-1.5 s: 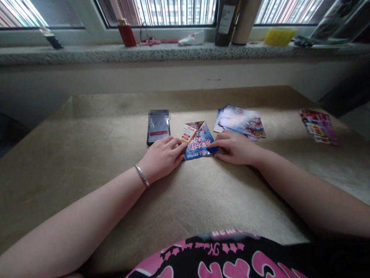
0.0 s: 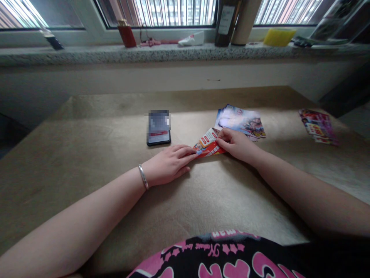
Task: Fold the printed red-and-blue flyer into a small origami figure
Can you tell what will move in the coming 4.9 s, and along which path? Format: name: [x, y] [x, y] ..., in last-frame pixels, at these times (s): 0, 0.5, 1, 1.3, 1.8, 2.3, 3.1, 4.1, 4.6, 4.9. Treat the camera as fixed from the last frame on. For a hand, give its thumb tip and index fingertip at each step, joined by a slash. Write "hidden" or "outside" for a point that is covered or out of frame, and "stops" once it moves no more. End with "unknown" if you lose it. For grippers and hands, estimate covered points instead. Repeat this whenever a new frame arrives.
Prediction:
printed red-and-blue flyer: [209, 144] [209, 144] [209, 144] [209, 144] [209, 144] [204, 143] [202, 145] stops
left hand: [190, 169]/[200, 155] [191, 167]/[200, 153] [189, 163]/[200, 153] [188, 163]/[200, 155] [189, 165]/[200, 155] [190, 165]/[202, 155] [187, 161]/[195, 157] [188, 161]/[192, 160] [185, 161]/[188, 161] [183, 162]/[185, 164]
right hand: [217, 141]/[220, 143] [217, 144]/[220, 145] [218, 143]/[220, 144] [218, 142]/[220, 143] [218, 141]/[215, 135] [202, 151]/[204, 151] [203, 149]/[207, 150] [200, 158]/[195, 158] stops

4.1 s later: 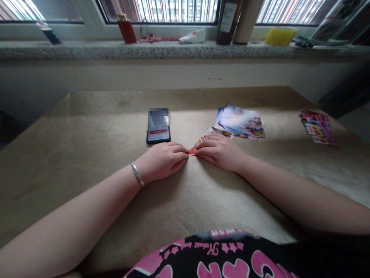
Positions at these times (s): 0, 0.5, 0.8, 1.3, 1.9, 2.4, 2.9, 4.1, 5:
left hand: [187, 159]/[191, 158] [184, 160]/[187, 160] [182, 160]/[184, 162] [184, 159]/[189, 158] [185, 159]/[187, 159] [181, 159]/[182, 161] [183, 159]/[189, 159] [183, 159]/[189, 158] [186, 160]/[192, 158]
right hand: [199, 156]/[194, 157] [200, 156]/[194, 157] [199, 156]/[192, 156] [199, 156]/[190, 155] [199, 156]/[191, 156] [200, 156]/[193, 156] [199, 156]/[192, 156] [206, 155]/[199, 158] [209, 152]/[205, 154]

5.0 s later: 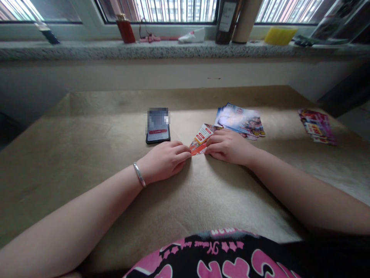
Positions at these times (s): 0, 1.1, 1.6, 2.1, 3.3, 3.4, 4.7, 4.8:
left hand: [186, 161]/[192, 158] [185, 160]/[191, 158] [185, 161]/[191, 157] [185, 160]/[190, 157] [184, 159]/[191, 158] [184, 159]/[191, 158] [179, 158]/[181, 163] [179, 158]/[181, 162]
right hand: [209, 152]/[205, 154] [214, 150]/[210, 154] [211, 151]/[206, 153] [216, 150]/[213, 153] [230, 146]/[224, 151] [230, 146]/[225, 149] [228, 144]/[224, 151] [225, 144]/[223, 151]

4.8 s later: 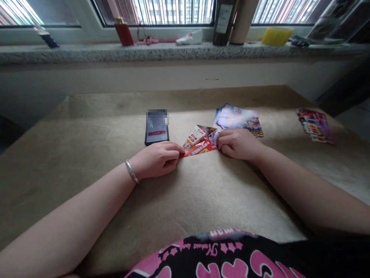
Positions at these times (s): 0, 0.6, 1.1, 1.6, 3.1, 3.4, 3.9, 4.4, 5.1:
printed red-and-blue flyer: [202, 141] [198, 139] [200, 142] [204, 151] [203, 159] [204, 159] [205, 160] stops
left hand: [177, 159]/[179, 164] [182, 159]/[187, 159] [182, 163]/[193, 153] [195, 172]/[201, 166] [205, 180]/[197, 147] [204, 181]/[199, 145] [202, 175]/[199, 149] [203, 176]/[196, 145] [190, 170]/[194, 168]
right hand: [223, 144]/[221, 151] [204, 155]/[195, 156] [215, 148]/[210, 151] [210, 155]/[202, 140] [208, 164]/[206, 138] [210, 164]/[207, 136] [219, 154]/[216, 136] [218, 165]/[211, 148] [217, 168]/[209, 155]

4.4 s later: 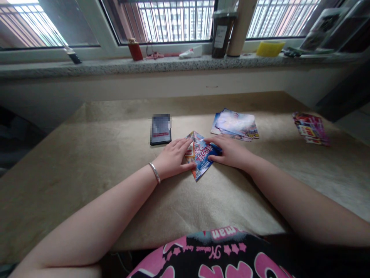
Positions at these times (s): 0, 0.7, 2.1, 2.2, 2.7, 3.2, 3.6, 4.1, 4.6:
printed red-and-blue flyer: [199, 154] [199, 155] [194, 145] [194, 144] [197, 148] stops
left hand: [196, 165]/[192, 141] [186, 160]/[189, 159] [177, 150]/[171, 152] [176, 149]/[172, 150] [188, 159]/[192, 156] [195, 168]/[201, 159] stops
right hand: [209, 157]/[203, 143] [208, 159]/[202, 149] [213, 148]/[215, 149] [214, 147]/[215, 148] [216, 145]/[213, 147] [213, 150]/[209, 151] [212, 153]/[208, 153] [208, 150]/[206, 150] [210, 143]/[207, 142]

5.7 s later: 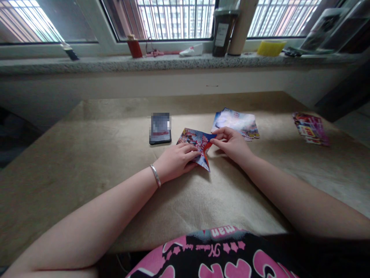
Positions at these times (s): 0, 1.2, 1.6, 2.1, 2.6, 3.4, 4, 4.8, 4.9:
left hand: [198, 163]/[200, 155] [190, 157]/[198, 136] [193, 161]/[199, 149] [193, 159]/[194, 145] [197, 160]/[202, 138] [195, 155]/[199, 145] [197, 153]/[199, 138] [197, 147]/[194, 146] [198, 148]/[194, 146]
right hand: [210, 141]/[212, 135] [208, 145]/[210, 141] [210, 140]/[215, 139] [208, 142]/[214, 139] [209, 140]/[213, 138] [208, 145]/[211, 139] [207, 148]/[205, 147] [203, 155]/[201, 144] [203, 152]/[200, 146]

